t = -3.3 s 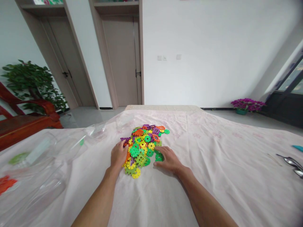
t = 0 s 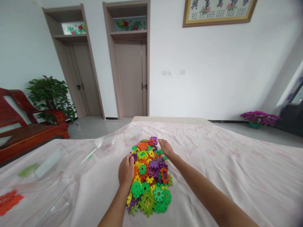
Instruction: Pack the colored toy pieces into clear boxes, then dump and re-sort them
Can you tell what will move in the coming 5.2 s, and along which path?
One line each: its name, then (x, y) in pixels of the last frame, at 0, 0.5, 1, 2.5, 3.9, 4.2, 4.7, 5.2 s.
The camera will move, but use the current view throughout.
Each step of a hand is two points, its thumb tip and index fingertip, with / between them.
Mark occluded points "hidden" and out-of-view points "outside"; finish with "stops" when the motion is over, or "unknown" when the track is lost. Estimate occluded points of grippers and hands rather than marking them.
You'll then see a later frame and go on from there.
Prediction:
pile of colorful plastic toy pieces: (148, 175) (149, 177) (149, 181) (146, 183) (145, 167) (144, 166) (144, 168) (146, 168)
left hand: (131, 157)/(132, 154) (132, 157)/(132, 153) (129, 158)/(129, 154) (136, 167)/(133, 158) (151, 166)/(146, 151) (144, 160)/(140, 150) (134, 205)/(136, 170) (147, 194)/(148, 167)
right hand: (160, 141)/(156, 143) (145, 147)/(144, 149) (164, 170)/(160, 153) unknown

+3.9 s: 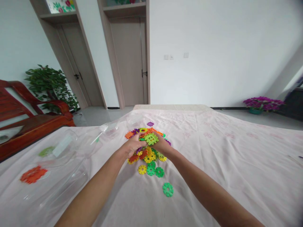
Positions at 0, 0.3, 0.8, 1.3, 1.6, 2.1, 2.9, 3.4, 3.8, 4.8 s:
left hand: (152, 144)/(147, 133) (146, 140)/(142, 133) (139, 174)/(139, 149) (150, 167)/(150, 147) (147, 161)/(150, 145) (140, 138)/(138, 126) (147, 171)/(147, 153) (146, 161)/(150, 150) (146, 148)/(146, 135) (137, 145)/(143, 142)

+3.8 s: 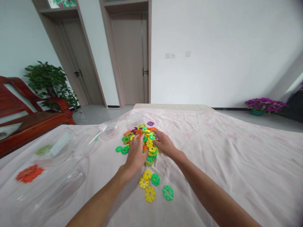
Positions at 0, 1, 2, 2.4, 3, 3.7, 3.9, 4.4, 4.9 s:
pile of colorful plastic toy pieces: (144, 144) (145, 142) (139, 147) (138, 148) (136, 148) (136, 150) (134, 150) (133, 150) (132, 153)
left hand: (146, 149)/(146, 135) (137, 145)/(143, 142) (138, 146)/(138, 137) (142, 146)/(137, 138) (158, 142)/(156, 136) (152, 137)/(148, 137) (161, 131)/(158, 126) (159, 135)/(156, 130) unknown
right hand: (155, 142)/(151, 131) (167, 151)/(162, 147) (171, 148)/(166, 146) (172, 147)/(168, 146) stops

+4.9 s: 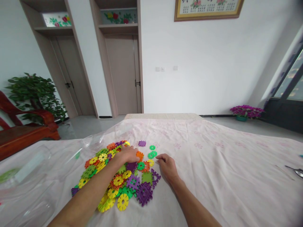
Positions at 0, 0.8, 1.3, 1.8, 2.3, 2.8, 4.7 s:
pile of colorful plastic toy pieces: (116, 170) (112, 176) (115, 178) (119, 176) (121, 176) (123, 177) (142, 170)

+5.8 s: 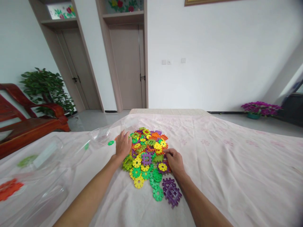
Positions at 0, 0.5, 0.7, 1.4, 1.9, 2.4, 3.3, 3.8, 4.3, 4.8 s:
pile of colorful plastic toy pieces: (148, 158) (148, 158) (147, 159) (147, 156) (150, 157) (146, 151) (146, 152) (146, 148) (145, 146) (145, 149)
left hand: (130, 138)/(130, 132) (130, 138)/(127, 137) (133, 141)/(132, 139) (175, 189)/(173, 172) (148, 147)/(152, 142) (161, 178)/(163, 177) (138, 188)/(135, 158) (145, 168)/(146, 155) (143, 159)/(145, 155) (141, 136)/(140, 130)
right hand: (168, 155)/(164, 152) (168, 155)/(164, 152) (168, 155)/(163, 152) (169, 150)/(165, 148) (168, 150)/(164, 149) (167, 150)/(164, 149) (165, 151)/(161, 150) (149, 171)/(151, 154) (149, 160)/(147, 159) (154, 138)/(153, 137)

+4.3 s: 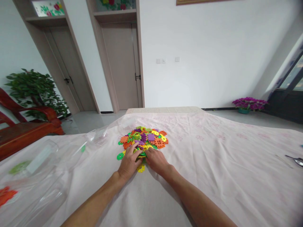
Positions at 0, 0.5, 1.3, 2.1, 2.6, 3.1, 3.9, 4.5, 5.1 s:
pile of colorful plastic toy pieces: (143, 144) (143, 147) (143, 145) (142, 146) (141, 152) (142, 153) (139, 147) stops
yellow snowflake toy disc: hidden hidden hidden hidden hidden hidden (158, 148) (159, 147) (177, 141)
left hand: (141, 157)/(143, 152) (138, 135)/(137, 129) (143, 166)/(142, 153) (132, 147)/(127, 140) (131, 146)/(130, 142) (137, 152)/(140, 147) (143, 153)/(147, 151) (119, 148)/(121, 146) (121, 148)/(122, 144)
right hand: (147, 157)/(145, 156) (151, 136)/(150, 135) (145, 159)/(144, 152) (160, 132)/(159, 133) (154, 141)/(151, 145) (162, 146)/(160, 144) (160, 151)/(157, 146) (162, 147)/(159, 146) (181, 141)/(180, 138)

